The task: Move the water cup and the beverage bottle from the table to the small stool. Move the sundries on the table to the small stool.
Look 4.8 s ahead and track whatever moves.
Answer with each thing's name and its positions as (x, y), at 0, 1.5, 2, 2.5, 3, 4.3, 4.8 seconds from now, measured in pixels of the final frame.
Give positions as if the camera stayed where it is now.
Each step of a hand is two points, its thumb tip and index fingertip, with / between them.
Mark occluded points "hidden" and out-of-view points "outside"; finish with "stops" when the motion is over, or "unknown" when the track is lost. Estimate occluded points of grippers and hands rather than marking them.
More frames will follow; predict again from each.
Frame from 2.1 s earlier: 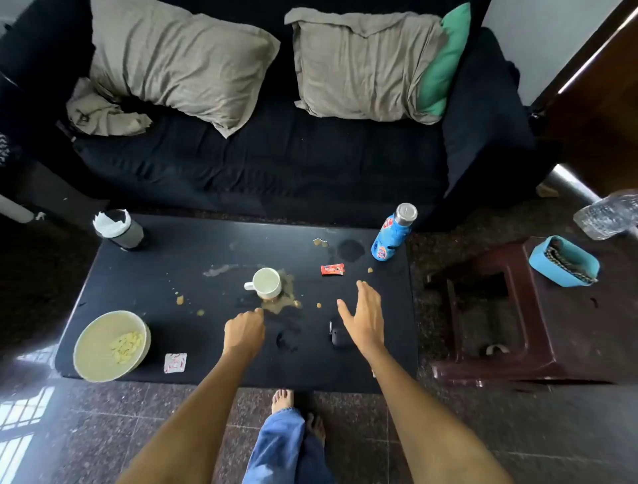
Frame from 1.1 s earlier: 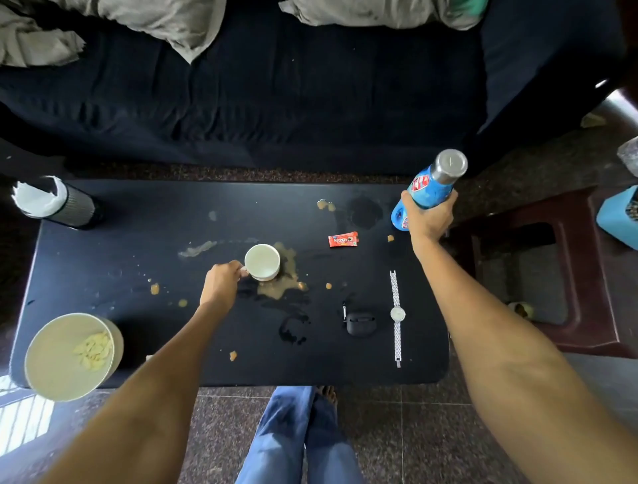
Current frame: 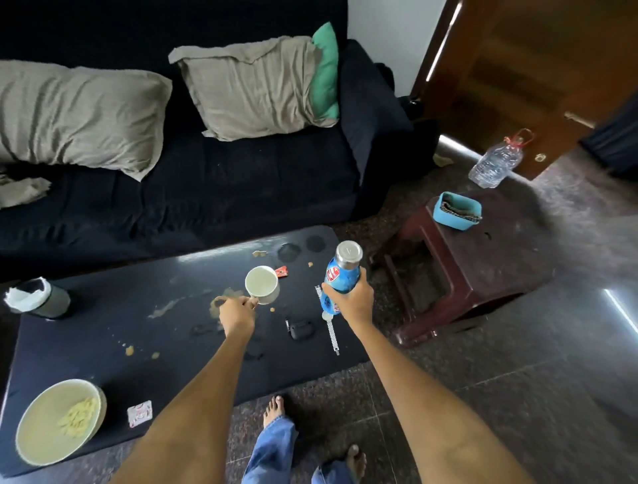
white mug: (262, 284) (515, 207) (504, 195) stops
blue bottle with steel cap: (341, 276) (554, 218) (539, 200) (528, 203) stops
left hand: (253, 301)/(256, 314) (511, 211)/(503, 220) (501, 199)/(495, 205) (503, 200)/(501, 201) (493, 208)/(489, 213) (287, 337)/(284, 336) (180, 390)/(166, 391)
right hand: (321, 287)/(346, 271) (543, 218)/(561, 213) (536, 201)/(548, 191) (530, 204)/(543, 193) (513, 227)/(527, 219) (312, 297)/(313, 287) (273, 278)/(269, 272)

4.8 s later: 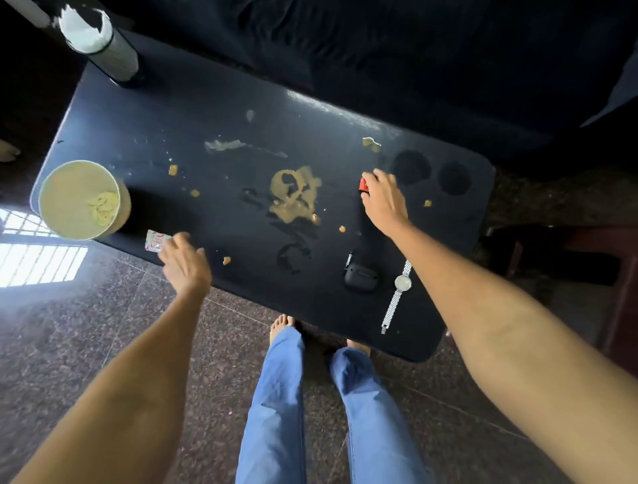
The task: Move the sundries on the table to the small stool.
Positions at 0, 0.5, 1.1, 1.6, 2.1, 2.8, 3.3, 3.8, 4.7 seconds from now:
red snack packet: (365, 185) (361, 205) (457, 248) outside outside outside stops
small white sachet: (157, 240) (162, 242) (239, 227) outside outside stops
silver wristwatch: (403, 283) (403, 283) (403, 283) (403, 283) (403, 283) (404, 282) (430, 306) outside outside
black earbud case: (361, 277) (361, 277) (361, 277) (361, 277) (361, 277) (369, 275) (367, 277) (606, 351) outside
left hand: (199, 249)/(186, 239) (173, 246)/(159, 243) (237, 236)/(227, 233) outside outside (376, 294)/(377, 258) (357, 291)/(366, 264) (602, 367)/(616, 333) outside
right hand: (369, 190)/(368, 178) (359, 206)/(362, 202) (460, 254)/(463, 255) outside outside (414, 283)/(423, 280) (437, 302)/(436, 306) outside outside

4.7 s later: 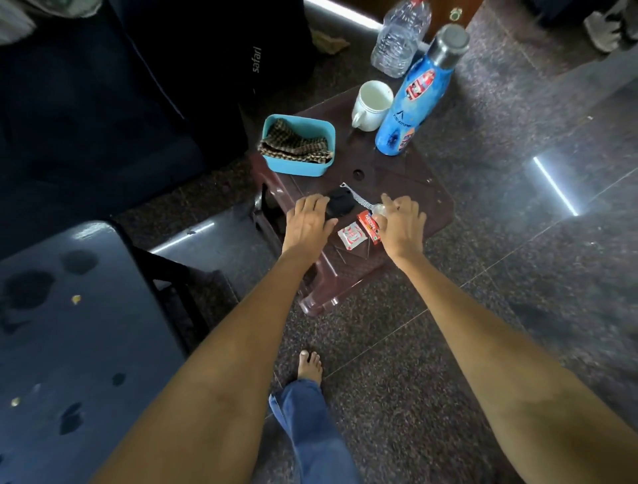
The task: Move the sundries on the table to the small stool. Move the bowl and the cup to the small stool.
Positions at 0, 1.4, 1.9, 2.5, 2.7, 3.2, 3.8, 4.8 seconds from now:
cream bowl with nuts: hidden outside outside outside outside outside (309, 355) (428, 179)
mesh cup with white tissues: hidden outside outside outside outside outside (236, 310) (379, 136)
left hand: (333, 217)/(324, 195) outside outside outside outside outside (249, 343)/(217, 273) (396, 155)/(366, 102)
right hand: (382, 215)/(386, 196) outside outside outside outside outside (351, 374)/(359, 355) (462, 190)/(458, 182)

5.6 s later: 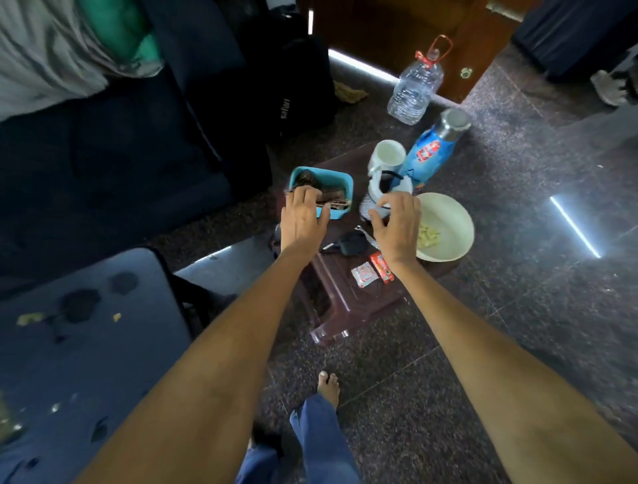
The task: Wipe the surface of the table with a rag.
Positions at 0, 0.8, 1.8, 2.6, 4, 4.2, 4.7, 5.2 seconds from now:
brown checkered rag: (321, 192) (301, 188) (323, 187) (185, 293) (74, 313) (135, 261) (123, 278) (98, 299)
left hand: (323, 202)/(315, 190) (286, 211)/(288, 184) (309, 194)/(292, 202) (168, 286)/(179, 287) outside outside outside outside
right hand: (373, 210)/(380, 206) (292, 200)/(297, 197) (322, 165)/(320, 178) (174, 269)/(173, 282) (53, 334)/(59, 310) (117, 275)/(132, 258) (110, 291)/(115, 273) (88, 314)/(91, 297)

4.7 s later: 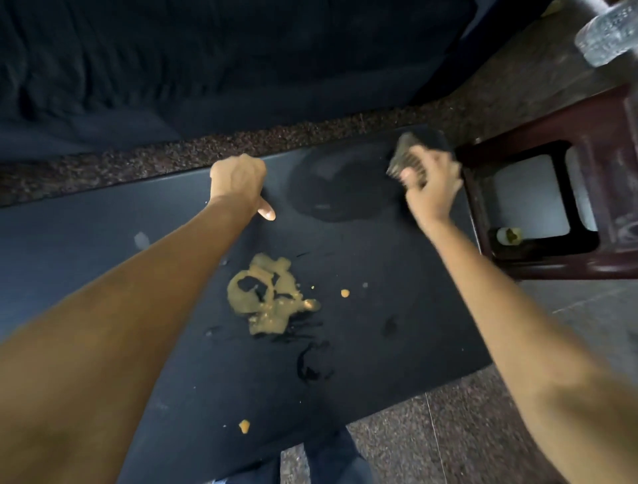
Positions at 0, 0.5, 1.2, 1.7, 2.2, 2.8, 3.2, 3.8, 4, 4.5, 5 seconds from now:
brown checkered rag: (409, 160) (385, 179) (454, 157) (440, 204) (441, 273) (358, 301) (321, 287) (256, 248) (200, 342) (218, 339) (331, 332)
left hand: (276, 220)/(249, 194) (279, 222)/(254, 194) (274, 222)/(249, 190) (273, 223)/(248, 191) (242, 228)/(231, 218) (222, 302)/(199, 256) (180, 250)/(153, 214) (150, 232)/(135, 216) (157, 242)/(141, 225) (175, 269)/(160, 239) (258, 297)/(248, 261)
right hand: (411, 172)/(415, 151) (388, 193)/(389, 174) (453, 163)/(470, 150) (432, 214)/(447, 199) (435, 289)/(449, 271) (355, 321)/(367, 299) (314, 303)/(332, 283) (249, 267)/(259, 241) (204, 358)/(188, 341) (219, 357)/(205, 333) (327, 352)/(341, 327)

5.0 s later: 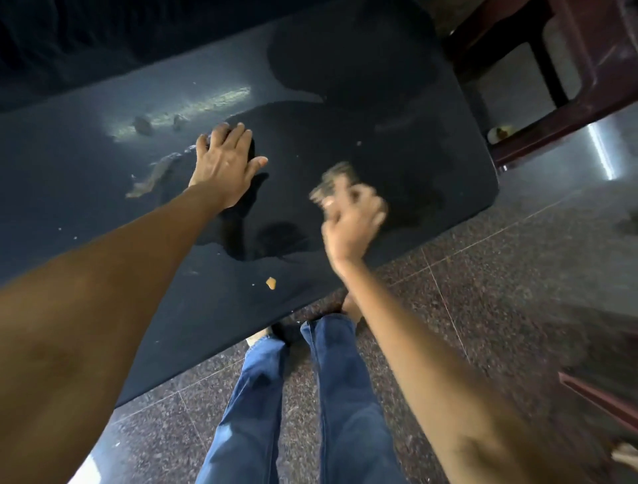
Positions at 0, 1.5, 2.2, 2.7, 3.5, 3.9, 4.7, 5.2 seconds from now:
brown checkered rag: (335, 187) (447, 60) (408, 16) (406, 26) (472, 157) (381, 212) (367, 241) (190, 316)
left hand: (261, 157)/(246, 130) (363, 82)/(342, 68) (371, 72)/(339, 59) (357, 69)/(336, 56) (360, 149)/(351, 120) (266, 180)/(259, 147) (129, 270)/(125, 247) outside
right hand: (335, 207)/(344, 181) (442, 76)/(451, 56) (411, 27)/(411, 2) (412, 39)/(413, 14) (470, 169)/(483, 150) (386, 222)/(386, 202) (369, 239)/(384, 219) (206, 326)/(191, 305)

